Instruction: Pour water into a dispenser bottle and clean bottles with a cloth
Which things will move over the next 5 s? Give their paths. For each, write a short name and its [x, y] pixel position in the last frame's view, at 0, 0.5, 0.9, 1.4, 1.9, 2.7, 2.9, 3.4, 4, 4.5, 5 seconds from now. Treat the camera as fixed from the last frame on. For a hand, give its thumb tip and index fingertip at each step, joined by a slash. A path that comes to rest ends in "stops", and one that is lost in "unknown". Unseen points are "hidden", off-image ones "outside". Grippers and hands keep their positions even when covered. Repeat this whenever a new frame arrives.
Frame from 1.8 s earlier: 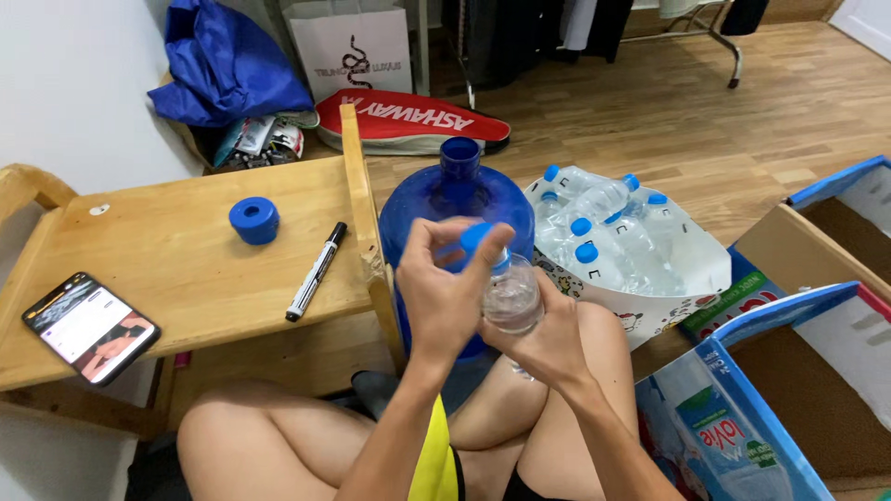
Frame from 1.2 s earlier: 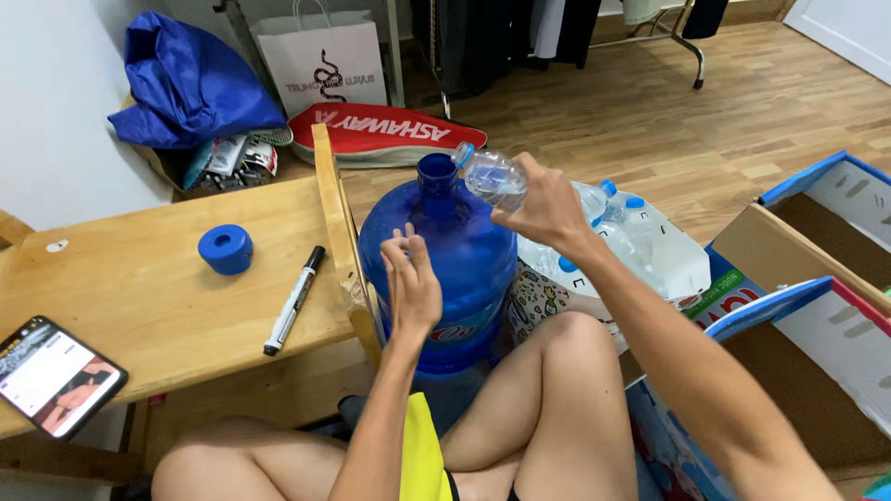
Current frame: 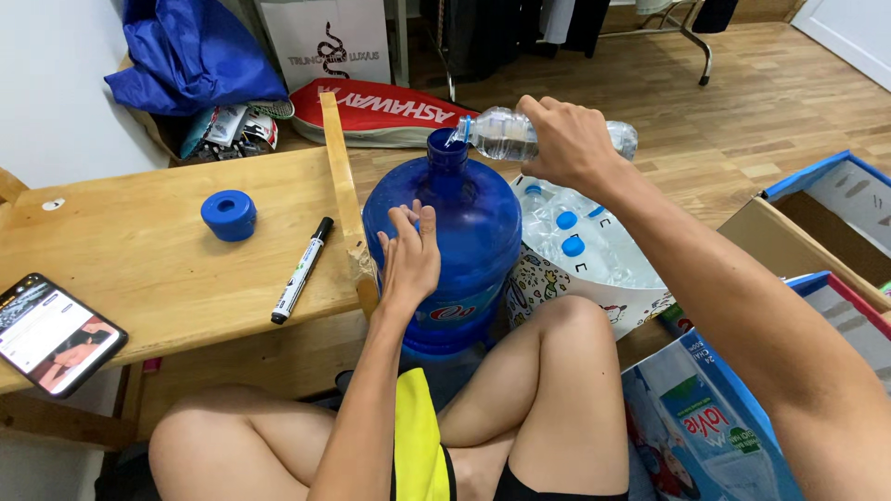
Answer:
clear plastic water bottle: [548, 136] [548, 134] [548, 132] [547, 132] [546, 132] [546, 129] [547, 128] [547, 126] [547, 124] [546, 114] [531, 60]
right hand: [521, 167]/[530, 120] [524, 164]/[530, 118] [522, 162]/[527, 118] [524, 164]/[528, 116] [521, 164]/[524, 115] [523, 159]/[523, 113] [522, 160]/[524, 114] [526, 160]/[520, 113] [530, 154]/[520, 111] [535, 144]/[517, 103] [498, 84]/[488, 84]

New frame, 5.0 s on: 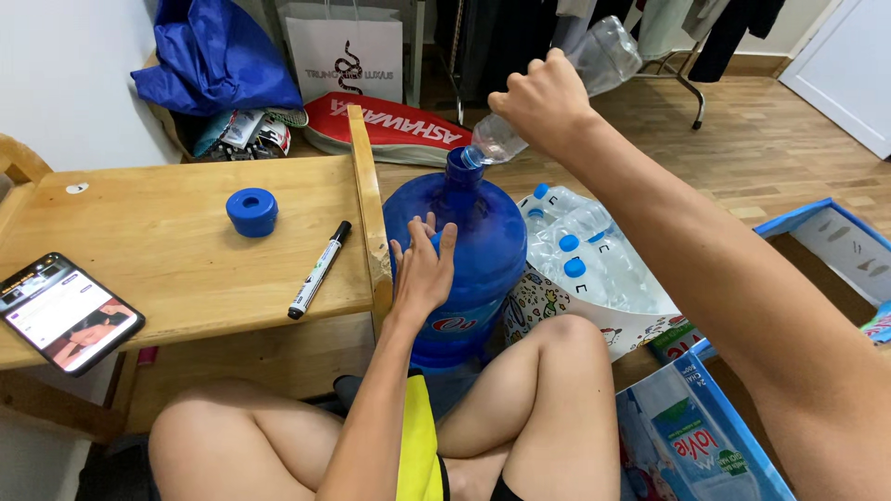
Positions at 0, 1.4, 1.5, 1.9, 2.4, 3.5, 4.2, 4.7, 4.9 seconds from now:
clear plastic water bottle: [554, 92] [512, 283] [508, 310] [522, 332] [530, 356] [572, 409] [714, 347] [890, 276] [834, 279]
small blue bottle cap: [436, 241] [464, 222] [478, 238] [498, 281] [499, 293] [562, 304] [751, 271] [819, 258] hidden
left hand: [451, 228]/[439, 244] [457, 215]/[474, 223] [469, 233]/[481, 237] [500, 280]/[494, 270] [506, 292]/[509, 276] [541, 299]/[581, 298] [633, 276]/[629, 251] [694, 313]/[696, 305] [686, 301]/[688, 296]
right hand: [522, 111]/[512, 110] [483, 307]/[497, 265] [478, 336]/[488, 291] [490, 356]/[505, 317] [505, 389]/[500, 345] [607, 414]/[541, 416] [724, 376]/[722, 319] [888, 304]/outside [831, 296]/[867, 274]

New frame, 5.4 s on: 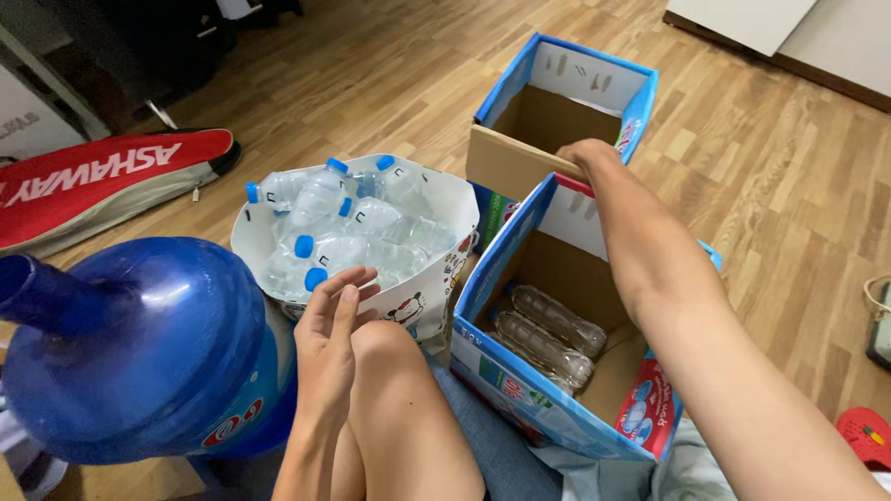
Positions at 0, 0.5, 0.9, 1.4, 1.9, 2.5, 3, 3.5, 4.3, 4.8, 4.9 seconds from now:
clear water bottle with blue cap and black mark: [359, 283] [359, 283] [359, 283] [359, 283] [285, 235] outside outside outside outside outside outside
left hand: [352, 289]/[365, 273] [295, 302]/[303, 282] [189, 370]/[203, 346] [160, 426]/[177, 397] [139, 460]/[154, 421] outside outside outside outside outside outside
right hand: [561, 173]/[561, 183] [460, 96]/[458, 86] [344, 290]/[307, 262] [367, 291]/[305, 265] [310, 242]/[253, 177] outside outside outside outside outside outside

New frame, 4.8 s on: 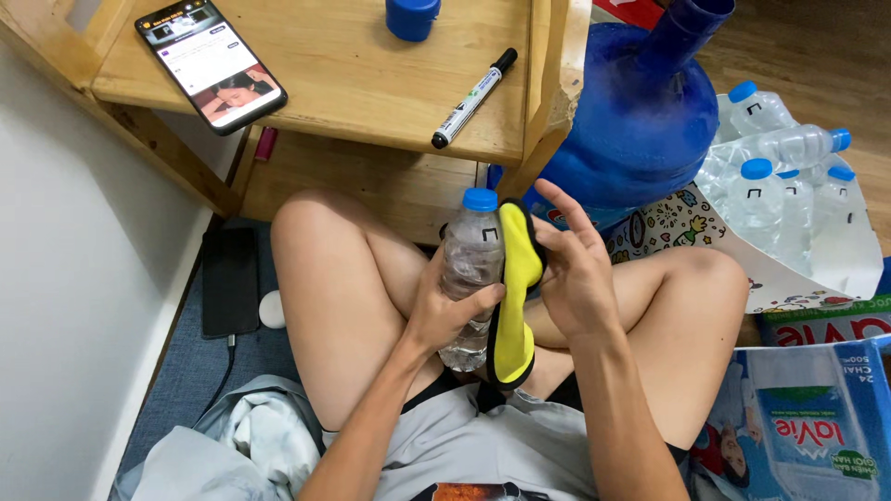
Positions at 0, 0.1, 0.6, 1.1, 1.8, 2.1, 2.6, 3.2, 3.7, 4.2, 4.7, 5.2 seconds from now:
clear water bottle with blue cap and black mark: [471, 281] [470, 282] [481, 286] [480, 286] [471, 296] [469, 301] [467, 301] [469, 297] [473, 302] stops
yellow and grey cloth: [515, 296] [517, 297] [517, 310] [516, 310] [509, 316] [522, 320] [565, 323] [554, 337] [527, 336] stops
left hand: [513, 290]/[491, 242] [510, 291]/[487, 243] [517, 304]/[496, 251] [515, 307]/[495, 251] [501, 309]/[479, 245] [500, 295]/[483, 249] [494, 293]/[476, 258] [497, 293]/[480, 256] [506, 299]/[488, 244] [506, 301]/[489, 239] stops
right hand: [538, 236]/[542, 183] [539, 246]/[547, 185] [510, 255]/[524, 198] [504, 245]/[498, 235] [521, 255]/[516, 251] [510, 250]/[512, 240] [636, 279]/[628, 267] [542, 273]/[546, 244] [508, 256]/[497, 233] [511, 260]/[496, 237] stops

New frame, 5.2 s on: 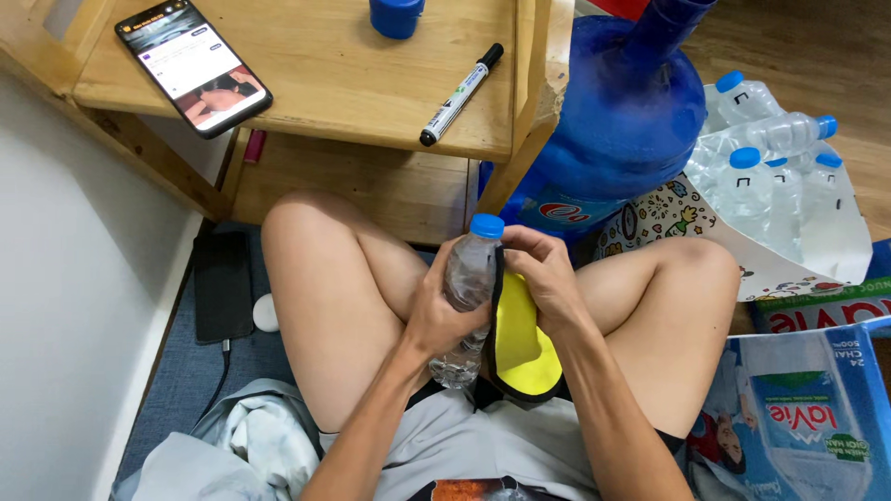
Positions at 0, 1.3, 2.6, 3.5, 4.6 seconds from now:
clear water bottle with blue cap and black mark: [466, 302] [469, 304] [470, 302] [469, 302] [420, 285]
yellow and grey cloth: [522, 331] [524, 329] [525, 329] [525, 328] [444, 269]
left hand: [500, 298]/[482, 234] [500, 302]/[483, 235] [498, 292]/[483, 233] [500, 295]/[482, 233] [394, 229]/[433, 216]
right hand: [501, 259]/[487, 241] [502, 261]/[488, 244] [511, 267]/[490, 242] [506, 262]/[487, 237] [426, 253]/[416, 223]

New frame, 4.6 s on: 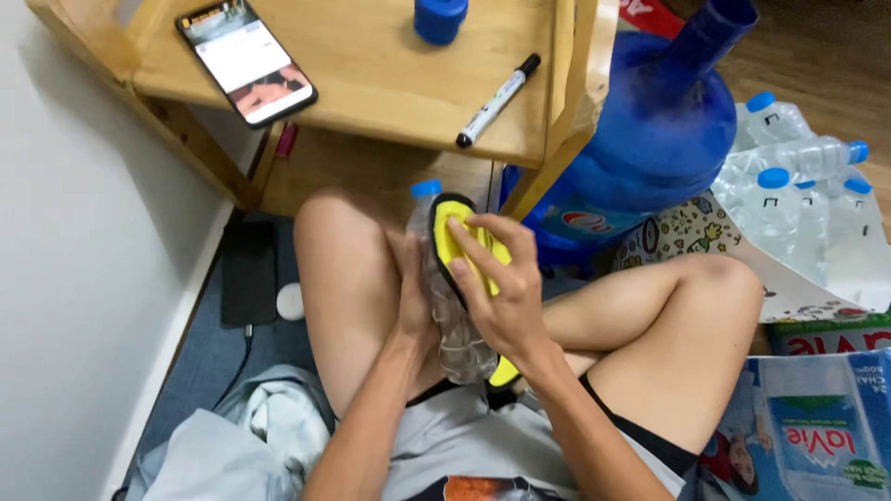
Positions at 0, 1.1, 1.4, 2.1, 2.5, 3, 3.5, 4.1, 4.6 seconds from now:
clear water bottle with blue cap and black mark: [445, 285] [437, 265] [439, 271] [434, 266] [434, 278] [442, 261] [453, 252] [413, 269] [461, 283]
yellow and grey cloth: [475, 271] [491, 301] [495, 305] [480, 319] [463, 272] [485, 335] [477, 317] [459, 311] [483, 325]
left hand: [425, 229]/[462, 219] [402, 222]/[448, 220] [415, 233]/[470, 228] [389, 222]/[438, 205] [402, 224]/[441, 206] [400, 227]/[418, 211] [437, 251]/[450, 241] [382, 229]/[430, 220] [455, 252]/[456, 198]
right hand: [457, 255]/[450, 225] [456, 320]/[448, 293] [457, 290]/[447, 262] [452, 321]/[450, 283] [421, 213]/[427, 178] [468, 301]/[465, 265] [444, 322]/[453, 262] [422, 299]/[420, 230] [482, 286]/[511, 233]

